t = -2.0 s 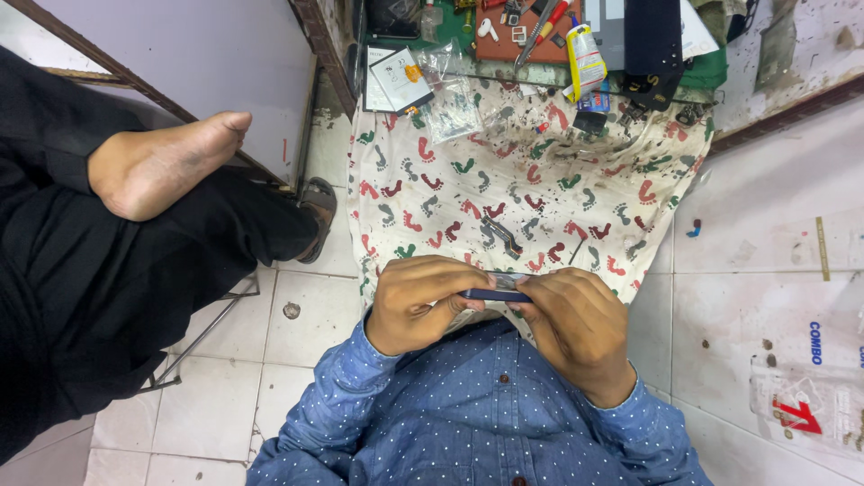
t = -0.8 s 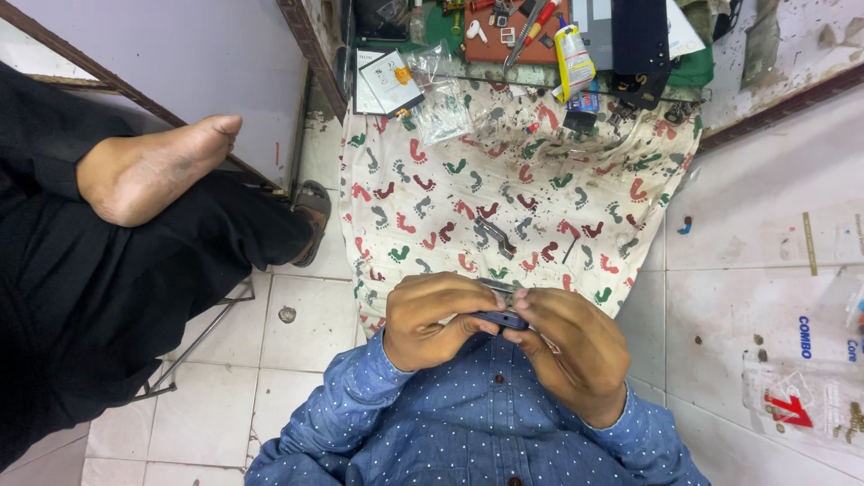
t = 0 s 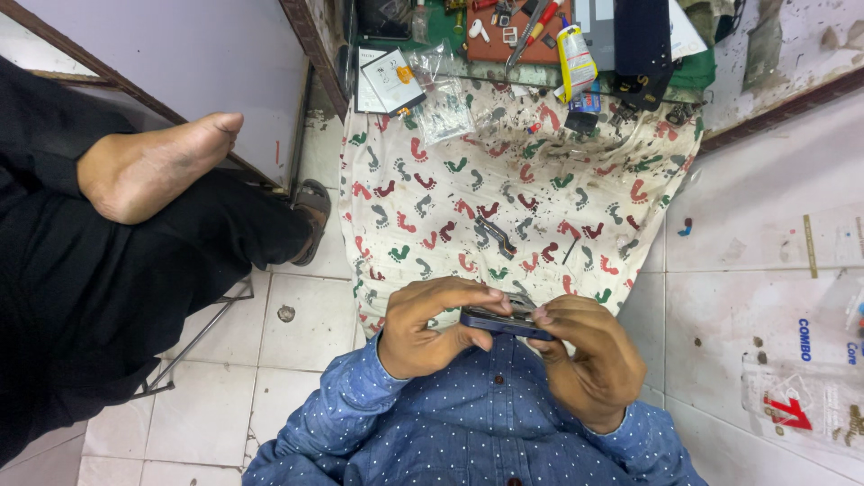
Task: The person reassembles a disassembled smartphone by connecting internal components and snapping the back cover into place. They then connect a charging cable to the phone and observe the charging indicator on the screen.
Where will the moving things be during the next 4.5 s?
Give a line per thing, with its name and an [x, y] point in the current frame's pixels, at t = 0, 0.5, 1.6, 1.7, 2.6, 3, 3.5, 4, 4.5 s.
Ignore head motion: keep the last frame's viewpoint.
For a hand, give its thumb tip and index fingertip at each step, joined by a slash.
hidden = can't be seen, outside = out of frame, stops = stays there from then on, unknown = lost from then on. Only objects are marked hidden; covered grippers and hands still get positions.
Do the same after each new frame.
dark blue smartphone: [508, 317] [516, 312] [491, 297] [490, 296] [490, 298] [500, 309] [473, 289] [463, 294] [479, 281]
left hand: [497, 335]/[498, 302] [500, 323]/[504, 292] [467, 302]/[480, 283] [473, 305]/[483, 285] [474, 307]/[475, 281] [485, 318]/[491, 297] [428, 257]/[437, 244] [410, 237]/[430, 220] [418, 224]/[453, 215]
right hand: [534, 327]/[549, 315] [530, 316]/[542, 302] [499, 309]/[507, 290] [498, 306]/[505, 289] [520, 311]/[535, 292] [524, 313]/[540, 291] [500, 342]/[515, 260] [509, 358]/[462, 295] [529, 301]/[463, 293]

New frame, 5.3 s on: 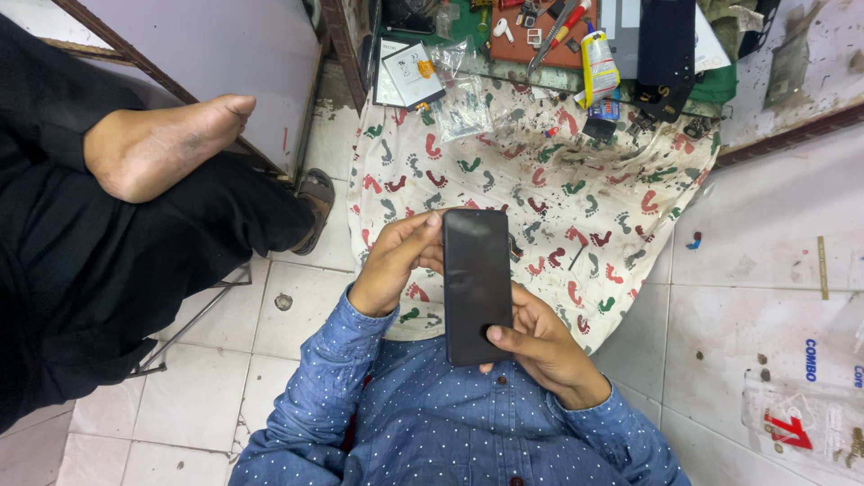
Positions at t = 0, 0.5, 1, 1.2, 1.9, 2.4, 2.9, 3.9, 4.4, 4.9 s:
dark blue smartphone: [478, 286] [509, 264] [530, 238] [572, 241] [581, 250] [570, 249] [540, 246] [511, 283] [529, 269] [562, 271]
left hand: [433, 217]/[467, 215] [423, 220]/[455, 214] [494, 290]/[490, 264] [495, 279]/[492, 266] [483, 271]/[476, 261] [3, 44]/outside [408, 271]/[423, 233] [456, 285]/[459, 280] [466, 297]/[471, 279] [30, 136]/[18, 76]
right hand: [492, 332]/[474, 291] [530, 309]/[502, 279] [523, 279]/[526, 243] [523, 278]/[557, 238] [513, 271]/[540, 245] [513, 277]/[539, 246] [502, 286]/[522, 250] [492, 307]/[500, 293] [495, 310]/[502, 283] [510, 298]/[514, 289]

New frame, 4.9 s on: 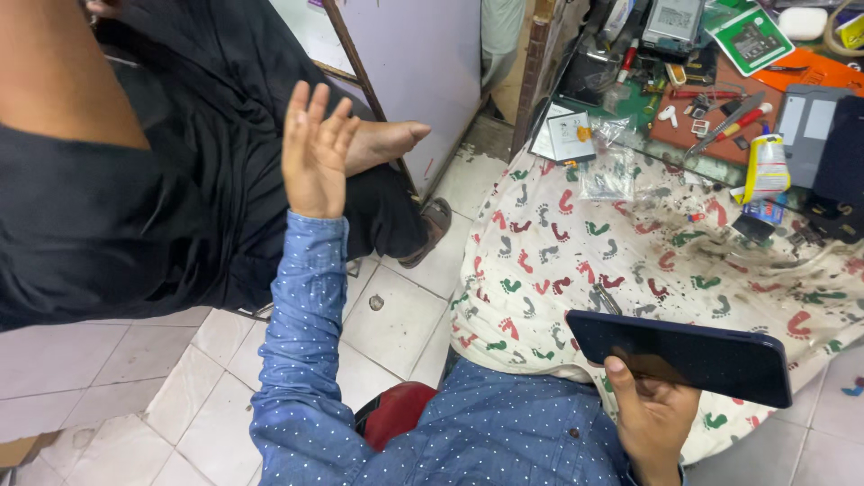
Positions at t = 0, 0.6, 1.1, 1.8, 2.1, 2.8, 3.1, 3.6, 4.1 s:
dark blue smartphone: [679, 356] [654, 345] [671, 309] hidden hidden hidden hidden outside outside
left hand: [311, 126]/[312, 88] outside unknown
right hand: [614, 365]/[620, 359] [598, 359]/[605, 349] [604, 333]/[610, 318] unknown

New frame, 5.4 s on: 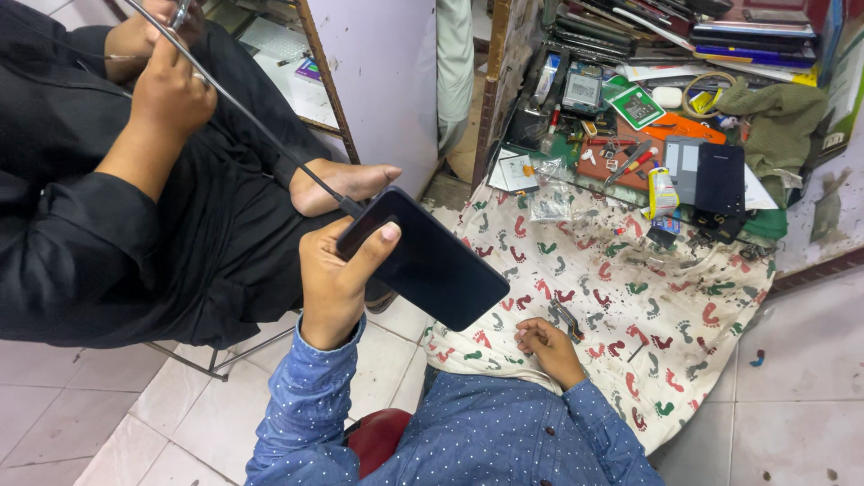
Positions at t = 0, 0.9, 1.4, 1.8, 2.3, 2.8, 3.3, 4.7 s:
dark blue smartphone: [424, 258] [415, 263] [414, 262] [420, 259] [403, 253] [403, 259] [397, 253] [401, 250]
gray charging cable: [243, 107] [243, 115] [236, 113] [248, 122] [241, 131] [247, 147] [249, 148] [255, 147]
small metal clipper tool: [567, 320] [567, 320] [567, 320] [564, 317] [560, 313] [568, 222] [569, 134] [569, 134]
left hand: [389, 231]/[391, 245] [373, 225]/[383, 222] [373, 230]/[383, 218] [383, 229]/[389, 222] [367, 223]/[375, 202] [369, 229]/[373, 207] [362, 228]/[371, 210] [373, 222]/[384, 194]
right hand: [528, 336]/[519, 328] [527, 335]/[518, 330] [528, 334]/[519, 329] [522, 306]/[493, 285] [560, 325]/[563, 303] [575, 226]/[573, 217] [545, 284]/[537, 274] [545, 320]/[537, 313]

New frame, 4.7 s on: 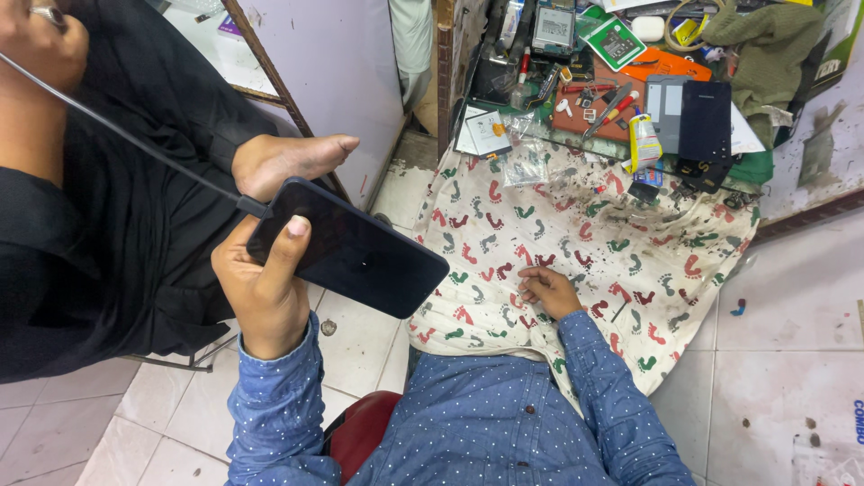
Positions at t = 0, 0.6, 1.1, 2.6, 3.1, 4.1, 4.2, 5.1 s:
gray charging cable: [124, 135] [107, 119] [100, 112] [74, 114] [81, 113] [87, 108] [94, 109] [95, 111]
left hand: [307, 218]/[321, 178] [302, 220]/[316, 192] [301, 217]/[310, 194] [300, 237]/[302, 257] [312, 232]/[309, 261] [306, 234]/[308, 255] [304, 233]/[307, 252] [307, 230]/[312, 243]
right hand: [528, 281]/[519, 273] [529, 281]/[520, 275] [526, 280]/[518, 274] [528, 280]/[519, 274] [526, 279]/[518, 273] [527, 280]/[519, 274] [527, 281]/[519, 275] [513, 263]/[501, 259]

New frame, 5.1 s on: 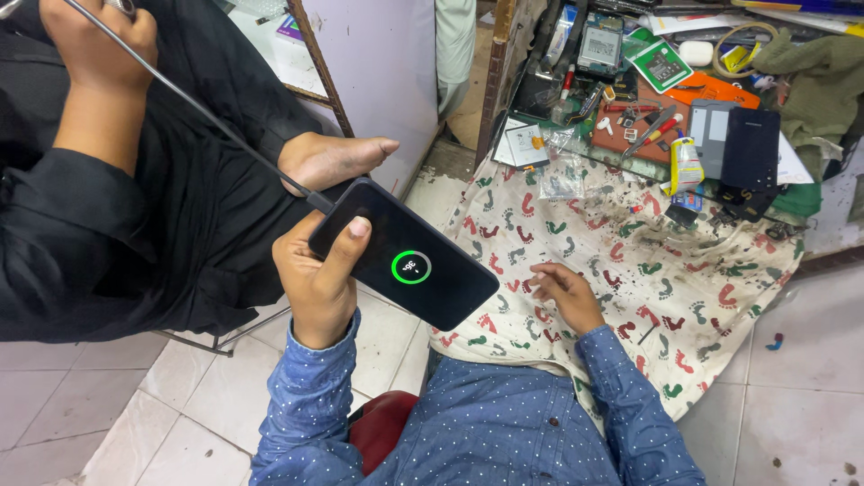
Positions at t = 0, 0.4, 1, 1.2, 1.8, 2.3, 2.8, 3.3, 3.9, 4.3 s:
dark blue smartphone: [404, 254] [415, 256] [402, 255] [401, 262] [398, 270] [394, 268] [400, 266] [396, 272] [385, 284] [389, 285]
gray charging cable: [192, 103] [229, 106] [234, 111] [250, 112] [246, 104] [210, 85] [205, 95] [213, 100] [262, 170] [231, 135]
left hand: [360, 224]/[362, 236] [375, 225]/[383, 222] [368, 222]/[374, 227] [371, 219]/[372, 233] [375, 229]/[372, 238] [368, 227]/[371, 225] [373, 235]/[371, 224] [370, 237]/[369, 230] [358, 255]/[351, 235] [357, 250]/[355, 229]
right hand: [545, 276]/[533, 271] [498, 228]/[423, 263] [444, 225]/[384, 276] [440, 224]/[376, 283] [448, 225]/[369, 280] [437, 229]/[382, 293] [426, 210]/[381, 291] [426, 208]/[373, 297] [408, 279]/[380, 328] [411, 257]/[372, 309]

